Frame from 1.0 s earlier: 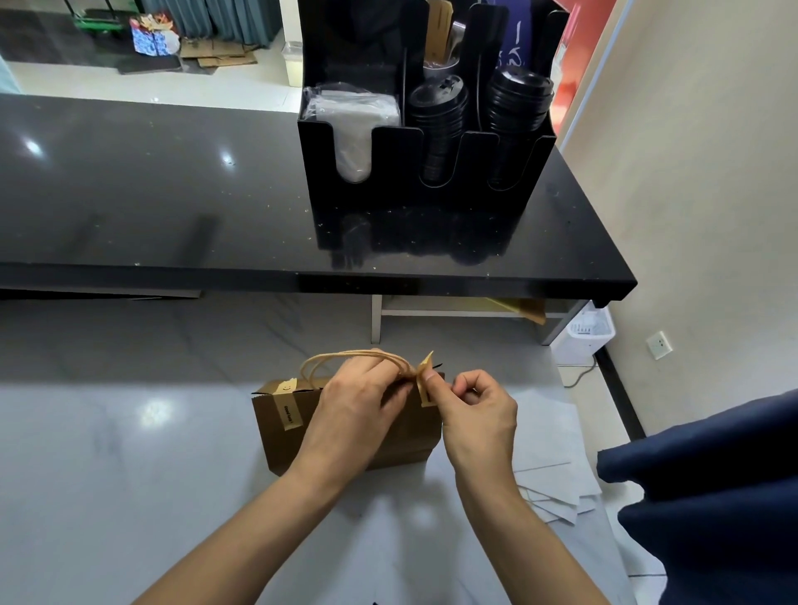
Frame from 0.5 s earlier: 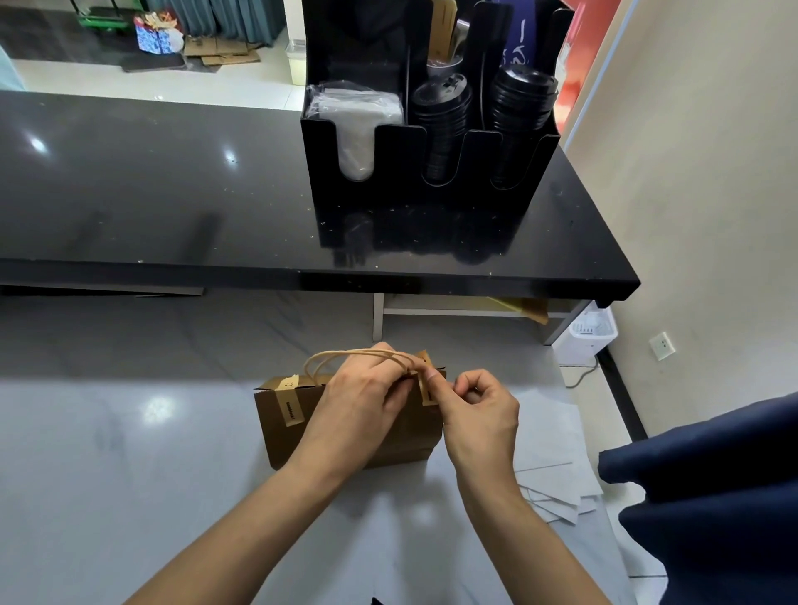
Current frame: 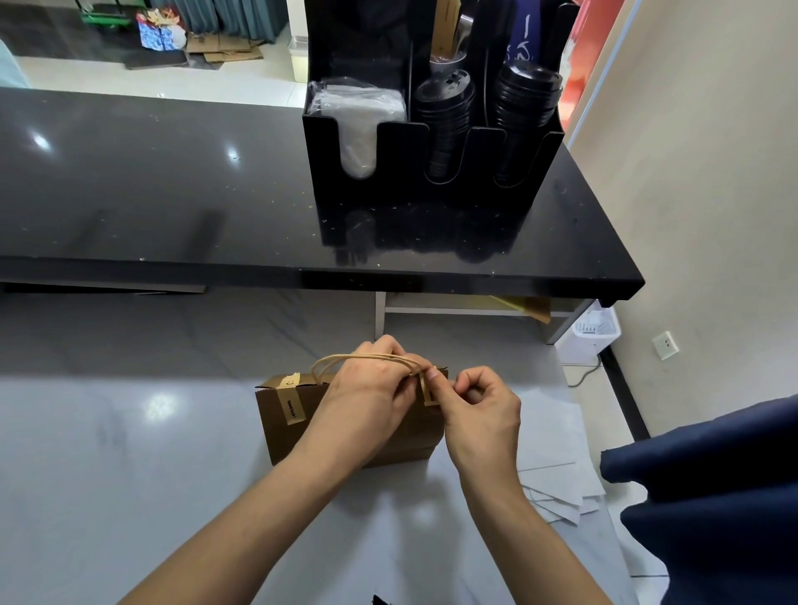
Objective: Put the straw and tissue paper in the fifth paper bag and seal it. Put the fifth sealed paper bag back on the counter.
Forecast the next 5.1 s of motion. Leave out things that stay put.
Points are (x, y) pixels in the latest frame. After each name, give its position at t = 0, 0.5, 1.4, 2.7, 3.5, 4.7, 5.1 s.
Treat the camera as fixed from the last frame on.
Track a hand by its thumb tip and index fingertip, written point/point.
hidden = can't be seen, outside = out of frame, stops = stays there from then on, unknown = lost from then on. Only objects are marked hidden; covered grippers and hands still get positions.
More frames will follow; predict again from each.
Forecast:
brown paper bag with handles: (354, 418) (354, 419) (353, 420) (355, 427) (332, 451) outside outside
tan sealing sticker: (429, 387) (428, 388) (429, 391) (425, 392) (381, 365) outside outside
left hand: (415, 374)/(429, 363) (415, 373)/(428, 364) (428, 368)/(425, 365) (283, 417)/(255, 392) (248, 509)/(224, 479) outside outside
right hand: (430, 370)/(455, 397) (426, 380)/(454, 396) (419, 409)/(429, 406) (423, 429)/(439, 410) (386, 446)/(397, 415) outside outside

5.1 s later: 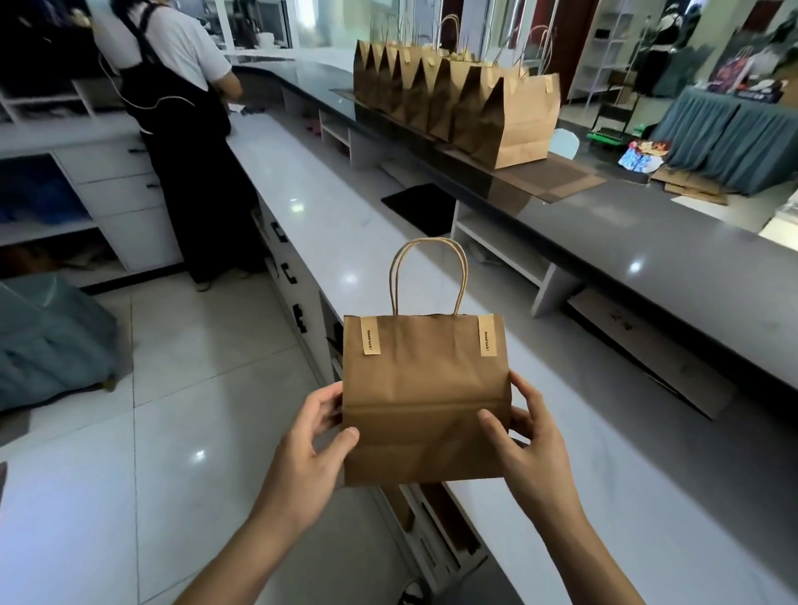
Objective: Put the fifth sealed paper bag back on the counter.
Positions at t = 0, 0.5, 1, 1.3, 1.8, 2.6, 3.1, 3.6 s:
brown paper bag with handles: (426, 399) (437, 249) (441, 175) (444, 142) (478, 132) (521, 138) (536, 127) (540, 125)
tan sealing sticker: (487, 336) (484, 194) (489, 126) (494, 93) (525, 88) (568, 95) (576, 82) (578, 80)
left hand: (355, 425)/(352, 381) (379, 277)/(379, 238) (397, 191)/(394, 156) (405, 163)/(406, 125) (443, 158)/(447, 119) (500, 162)/(506, 124) (526, 154)/(532, 118) (531, 153)/(537, 120)
right hand: (482, 407)/(509, 366) (480, 252)/(500, 223) (484, 178)/(503, 156) (494, 143)/(509, 128) (530, 141)/(541, 123) (557, 145)/(580, 131) (557, 149)/(568, 140) (563, 144)/(571, 138)

